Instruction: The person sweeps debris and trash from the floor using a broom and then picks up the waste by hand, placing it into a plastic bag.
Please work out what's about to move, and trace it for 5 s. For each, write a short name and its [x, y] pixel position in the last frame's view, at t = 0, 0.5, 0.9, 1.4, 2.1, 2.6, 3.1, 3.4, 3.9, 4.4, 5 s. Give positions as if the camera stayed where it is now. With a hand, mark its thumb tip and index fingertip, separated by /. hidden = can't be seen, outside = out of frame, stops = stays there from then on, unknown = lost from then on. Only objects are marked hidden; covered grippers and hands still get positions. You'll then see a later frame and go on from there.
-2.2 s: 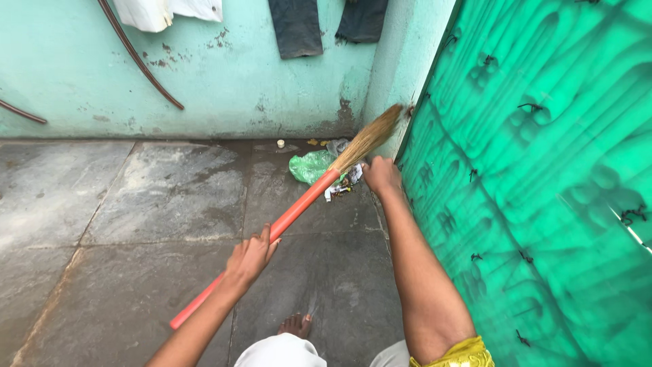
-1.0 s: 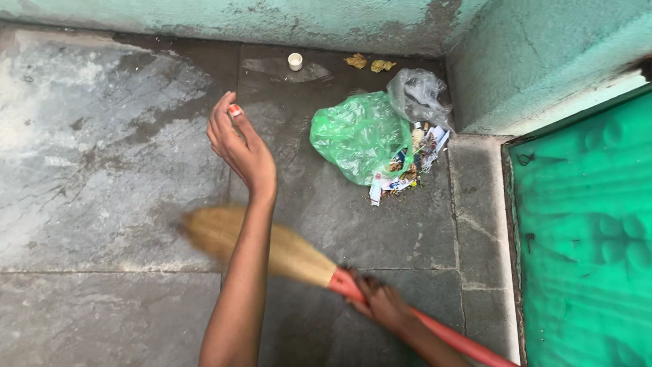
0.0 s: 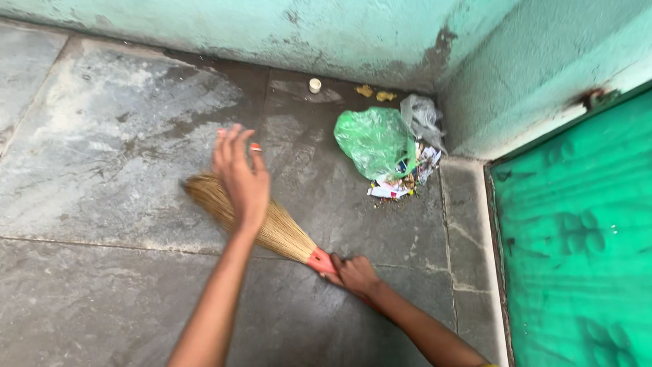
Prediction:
green plastic bag: [375, 141] [375, 141] [369, 145] [359, 148] [345, 136] [358, 142] [383, 150] [381, 153] [366, 155] [375, 160] [372, 155]
clear grey plastic bag: [422, 119] [422, 119] [422, 119] [422, 119] [422, 119] [408, 108] [473, 111] [421, 136] [400, 152] [382, 167] [374, 162]
left hand: [254, 149]/[249, 133] [306, 185]/[306, 173] [373, 187]/[364, 168] [353, 145]/[380, 118] [304, 152]/[336, 124] [317, 150]/[354, 115] [337, 161]/[369, 107] [355, 165]/[385, 104] [380, 181]/[421, 121] [358, 172]/[383, 108] [349, 169]/[369, 105]
right hand: [326, 276]/[341, 259] [388, 169]/[389, 164] [379, 142]/[366, 145] [364, 179]/[357, 166] [422, 144]/[425, 134] [426, 134]/[431, 125] [512, 141]/[512, 122] [457, 152]/[459, 131] [381, 175]/[376, 167] [422, 162]/[433, 132] [408, 178]/[409, 168]

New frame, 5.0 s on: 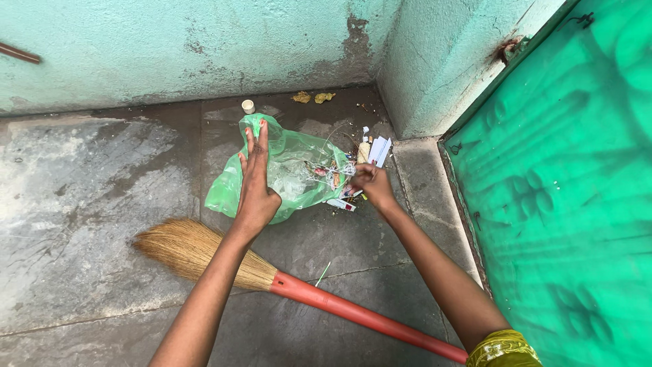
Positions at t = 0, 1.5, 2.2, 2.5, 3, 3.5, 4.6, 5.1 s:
green plastic bag: [287, 173] [257, 160] [276, 167] [274, 169] [276, 173] [284, 174] [293, 210] [271, 190]
folded white paper: [379, 151] [379, 151] [374, 148] [371, 139] [350, 142] [356, 167] [305, 215] [278, 180]
corn cob: [364, 152] [364, 152] [364, 152] [364, 152] [365, 158] [367, 183] hidden [289, 196]
left hand: [268, 193]/[264, 124] [250, 182]/[256, 117] [246, 189]/[264, 132] [247, 190]/[264, 135] [246, 193]/[267, 141] [252, 200]/[275, 145] [294, 206]/[287, 132] [260, 193]/[252, 124]
right hand: [352, 179]/[352, 167] [354, 193]/[365, 156] [375, 160]/[390, 146] [378, 159]/[379, 147] [377, 169]/[365, 151] [369, 196]/[368, 174] [327, 187]/[307, 170] [402, 188]/[406, 179]

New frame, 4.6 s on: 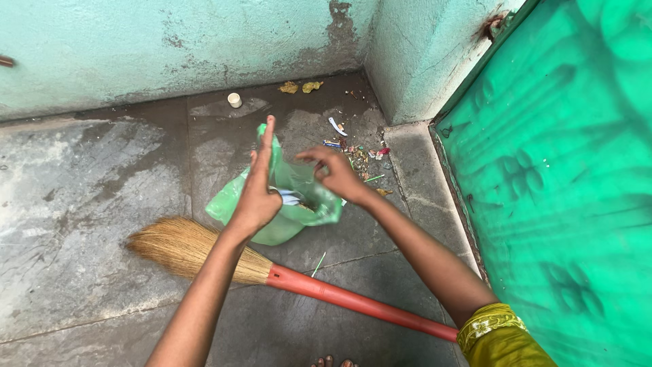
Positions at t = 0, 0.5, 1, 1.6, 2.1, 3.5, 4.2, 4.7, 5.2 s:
green plastic bag: [282, 197] [259, 178] [259, 157] [263, 152] [262, 156] [261, 166] [265, 176] [275, 174] [278, 161]
folded white paper: [288, 198] [259, 177] [254, 151] [260, 142] [258, 150] [255, 165] [261, 175] [274, 178] [270, 167]
corn cob: hidden [276, 185] [270, 158] [272, 151] [273, 160] [272, 173] [276, 184] [290, 184] [291, 167]
left hand: [283, 193]/[270, 118] [248, 182]/[234, 111] [241, 174]/[247, 114] [248, 166]/[260, 106] [239, 168]/[262, 115] [238, 187]/[262, 141] [248, 189]/[268, 128] [253, 182]/[262, 118] [235, 191]/[247, 126]
right hand: [318, 174]/[297, 156] [395, 172]/[399, 162] [358, 156]/[351, 143] [330, 163]/[331, 160] [336, 150]/[336, 137] [350, 180]/[331, 174] [349, 146]/[350, 129] [290, 185]/[271, 156] [373, 163]/[371, 151]

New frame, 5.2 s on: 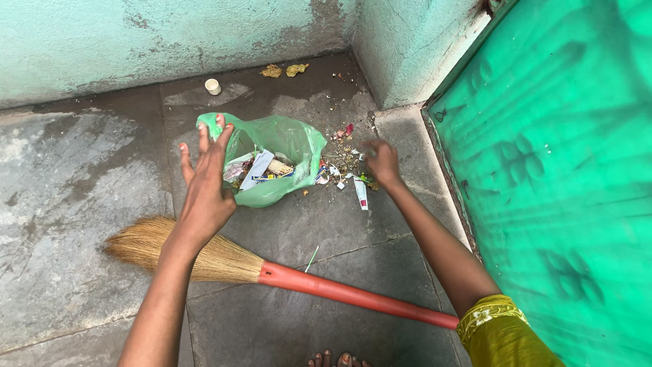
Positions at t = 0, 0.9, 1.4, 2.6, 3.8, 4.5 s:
green plastic bag: [265, 160] [264, 142] [266, 144] [271, 158] [280, 170] [274, 170]
folded white paper: [257, 169] [260, 145] [258, 150] [259, 162] [274, 169] [275, 167]
corn cob: [279, 167] [280, 145] [278, 149] [282, 161] hidden hidden
left hand: [220, 194]/[229, 124] [218, 178]/[228, 115] [229, 178]/[241, 117] [230, 191]/[249, 137] [239, 200]/[259, 141] [239, 201]/[260, 143]
right hand: [365, 153]/[363, 141] [335, 141]/[338, 125] [327, 182]/[322, 177] [342, 175]/[342, 163] [355, 195]/[360, 190] [303, 171]/[307, 134]

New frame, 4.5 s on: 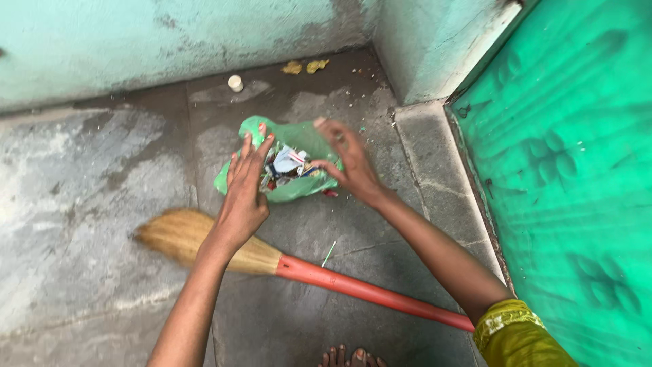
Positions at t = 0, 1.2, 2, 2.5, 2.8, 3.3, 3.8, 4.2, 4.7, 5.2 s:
grass broom with red handle: [292, 268] [292, 268] [292, 268] [292, 268] [292, 268] [292, 268] [293, 271] [295, 247] [335, 193] [377, 140]
green plastic bag: [285, 163] [268, 132] [276, 143] [282, 154] [273, 163] [260, 178] [142, 178] [68, 191] [119, 202] [93, 196]
folded white paper: [286, 160] [276, 141] [275, 152] [276, 160] [276, 162] [267, 169] hidden hidden hidden hidden
yellow-green leaf: [317, 65] [317, 65] [317, 65] [317, 65] [317, 65] [317, 65] [317, 65] [317, 65] [317, 65] [331, 70]
left hand: [250, 194]/[271, 136] [231, 173]/[223, 116] [233, 184]/[237, 126] [249, 193]/[261, 132] [259, 193]/[272, 137] [262, 187]/[257, 131] [106, 149]/outside [67, 180]/outside [67, 192]/outside [84, 185]/outside
right hand: [315, 165]/[319, 128] [349, 146]/[355, 128] [349, 196]/[344, 184] [366, 157]/[360, 156] [308, 149]/[301, 142] [309, 172]/[305, 168] [315, 282]/[318, 257] [323, 264]/[322, 243] [346, 215]/[355, 202] [393, 172]/[398, 138]

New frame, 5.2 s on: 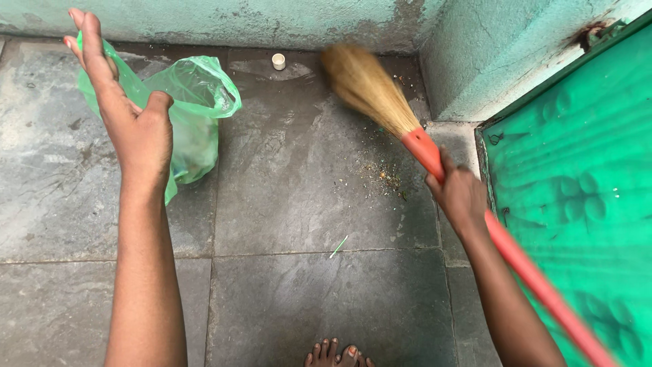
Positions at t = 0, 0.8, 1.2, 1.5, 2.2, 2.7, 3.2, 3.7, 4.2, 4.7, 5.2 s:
grass broom with red handle: [420, 146] [438, 85] [467, 116] [530, 139] [483, 125] [497, 139] [404, 78] [279, 132] [186, 223] [207, 241] [270, 202]
green plastic bag: [186, 117] [214, 125] [245, 113] [291, 113] [322, 73] [295, 85] [313, 82] stops
yellow-green leaf: [379, 73] [407, 86] [415, 105] [422, 123] [422, 123] [422, 123] [422, 123] [422, 123] [422, 123] [422, 123] hidden
left hand: [159, 110]/[96, 31] [190, 103]/[143, 26] [226, 89]/[194, 12] [295, 65]/outside [295, 22]/outside [264, 58]/[243, 18] [399, 161]/[431, 150] [275, 120]/[267, 117] [200, 242]/[178, 212] [220, 255]/[202, 229] [290, 215]/[264, 192]
right hand: [430, 178]/[442, 147] [441, 112]/[452, 80] [472, 140]/[480, 113] [542, 172]/[568, 137] [485, 152]/[507, 124] [507, 168]/[524, 137] [391, 78]/[405, 68] [266, 181]/[242, 164] [379, 66]/[382, 40] [357, 94]/[358, 75] [441, 78]/[441, 71]

